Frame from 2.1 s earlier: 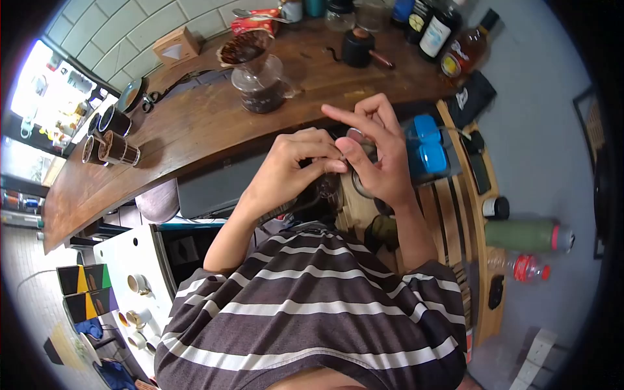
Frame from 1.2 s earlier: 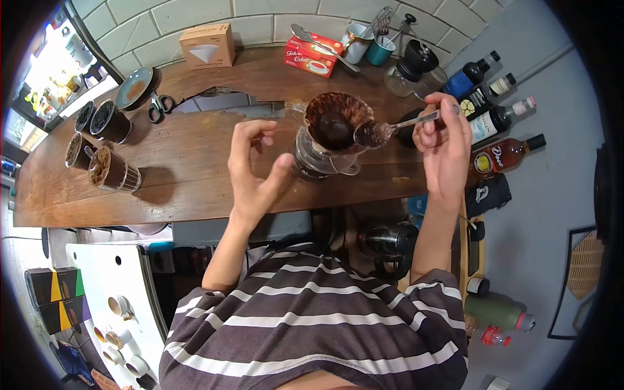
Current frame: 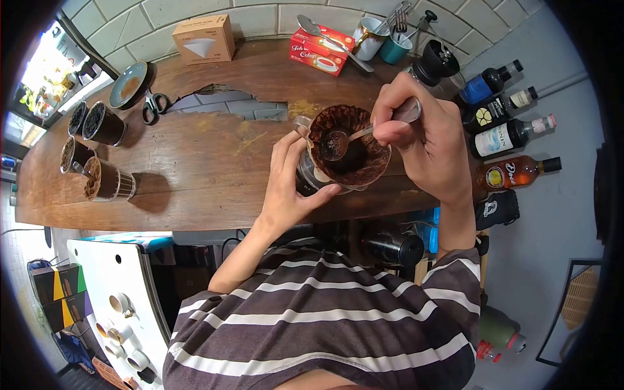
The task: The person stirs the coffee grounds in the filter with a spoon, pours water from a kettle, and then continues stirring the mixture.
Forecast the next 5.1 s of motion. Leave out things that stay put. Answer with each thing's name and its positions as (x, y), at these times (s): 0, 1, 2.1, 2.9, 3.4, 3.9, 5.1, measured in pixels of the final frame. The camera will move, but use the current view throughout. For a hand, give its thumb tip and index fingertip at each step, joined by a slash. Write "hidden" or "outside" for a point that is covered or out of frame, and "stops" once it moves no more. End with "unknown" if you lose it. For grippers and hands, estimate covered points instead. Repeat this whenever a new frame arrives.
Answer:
metal spoon: (363, 133) (379, 131) (390, 124) (351, 99) (327, 100) (344, 96) (338, 91)
black gooseneck kettle with wooden handle: hidden hidden hidden (428, 138) (434, 138) (447, 90) (438, 63)
left hand: (335, 190)/(311, 138) (334, 191)/(309, 138) (365, 132)/(362, 114) (348, 116)/(346, 104) (331, 94)/(319, 90) (356, 74)/(338, 71) (347, 68)/(326, 61)
right hand: (363, 131)/(382, 116) (433, 110)/(411, 119) (417, 118)/(429, 97) (456, 154)/(442, 167) (451, 153)/(445, 170) (484, 122)/(467, 146) (460, 97)/(458, 113)

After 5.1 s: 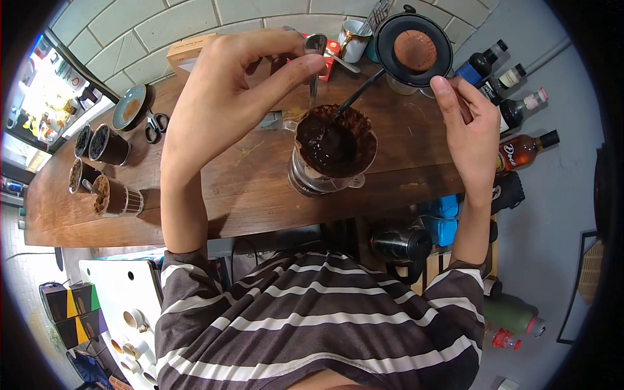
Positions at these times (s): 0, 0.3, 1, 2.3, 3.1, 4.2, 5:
metal spoon: (313, 90) (321, 92) (317, 80) (314, 79) (314, 80) (325, 80) (327, 81)
black gooseneck kettle with wooden handle: (411, 52) (421, 52) (433, 74) (424, 61) (421, 53) (418, 37) (418, 40)
left hand: (317, 68)/(300, 64) (328, 68)/(315, 64) (313, 51)/(310, 47) (315, 54)/(310, 45) (316, 55)/(304, 52) (324, 52)/(318, 53) (324, 52)/(320, 50)
right hand: (434, 79)/(437, 96) (440, 81)/(447, 101) (452, 106)/(460, 120) (442, 95)/(456, 110) (439, 89)/(457, 101) (431, 85)/(454, 89) (429, 93)/(458, 93)

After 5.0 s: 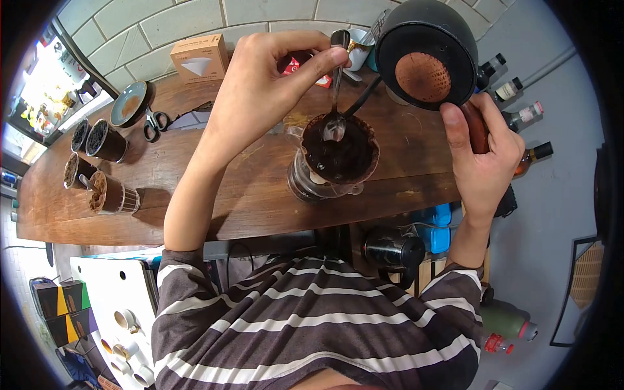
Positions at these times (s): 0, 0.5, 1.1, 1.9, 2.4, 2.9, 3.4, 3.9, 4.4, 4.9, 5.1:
metal spoon: (336, 90) (335, 89) (338, 87) (343, 90) (350, 99) (359, 102) (368, 117) (373, 110) (402, 109) (406, 124) (413, 124)
black gooseneck kettle with wooden handle: (426, 56) (420, 59) (428, 54) (444, 96) (434, 148) (433, 149) (439, 150) (447, 152) stops
left hand: (336, 62)/(331, 59) (340, 61)/(329, 59) (343, 62)/(337, 64) (349, 63)/(346, 70) (353, 71)/(344, 78) (369, 76)/(359, 79) (381, 90)/(379, 75) (382, 86)/(381, 63) (254, 166)/(251, 168) (246, 192)/(249, 196) (251, 184)/(247, 174)
right hand: (434, 107)/(460, 108) (426, 110)/(453, 110) (435, 103)/(459, 106) (472, 119)/(460, 144) (456, 156)/(444, 174) (457, 156)/(440, 175) (408, 137)/(407, 120) (377, 103)/(370, 83) (410, 87)/(415, 78) (432, 102)/(420, 101) (441, 101)/(430, 102)

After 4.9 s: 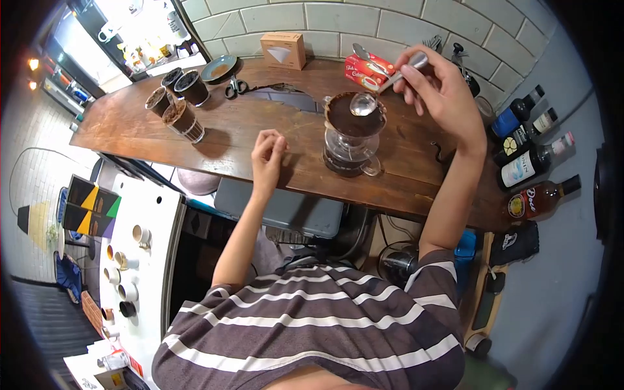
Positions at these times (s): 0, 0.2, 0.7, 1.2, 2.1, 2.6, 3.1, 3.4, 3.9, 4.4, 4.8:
metal spoon: (386, 85) (386, 80) (373, 71) (354, 78) (369, 76) (358, 77) (355, 82) (353, 86) (354, 88) stops
left hand: (284, 140)/(285, 146) (290, 136)/(289, 129) (342, 159)/(314, 119) (353, 160)/(325, 118) (353, 161)/(328, 127) (352, 160)/(328, 125) unknown
right hand: (404, 69)/(397, 70) (404, 63)/(400, 67) (379, 47)/(377, 56) (354, 59)/(354, 65) (383, 64)/(378, 66) (360, 64)/(357, 66) (354, 67)/(357, 73) (349, 69)/(353, 76) (353, 74)/(354, 78) (357, 80)/(358, 82) (357, 79)/(356, 78)

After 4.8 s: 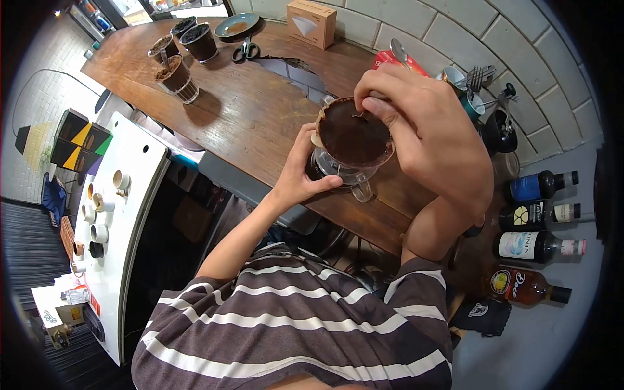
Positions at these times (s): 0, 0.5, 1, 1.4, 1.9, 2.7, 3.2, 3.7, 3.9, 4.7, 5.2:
metal spoon: (363, 113) (363, 110) (361, 119) (356, 125) (356, 130) (367, 131) (350, 153) (359, 150) (369, 135) (382, 112) (390, 110)
right hand: (375, 97)/(374, 95) (371, 93)/(369, 97) (374, 103)/(368, 108) (379, 110)/(372, 113) (392, 124)/(376, 121) (415, 162)/(389, 145) (379, 183)/(365, 165) (399, 170)/(377, 154) (408, 153)/(392, 142) (398, 97)/(396, 102) (402, 84)/(396, 101)

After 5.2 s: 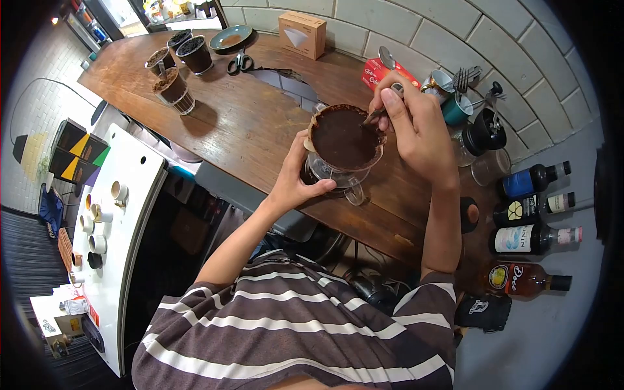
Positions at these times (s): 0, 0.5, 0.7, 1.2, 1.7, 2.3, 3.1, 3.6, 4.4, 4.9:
metal spoon: (376, 113) (372, 115) (371, 117) (369, 120) (363, 129) (367, 131) (382, 111) (369, 123) (349, 144) (366, 122)
right hand: (387, 89)/(382, 105) (380, 91)/(376, 107) (378, 93)/(376, 110) (378, 95)/(375, 112) (377, 99)/(376, 117) (381, 102)/(379, 122) (400, 91)/(394, 102) (403, 132)/(389, 123) (379, 149)/(363, 140) (399, 128)/(385, 119)

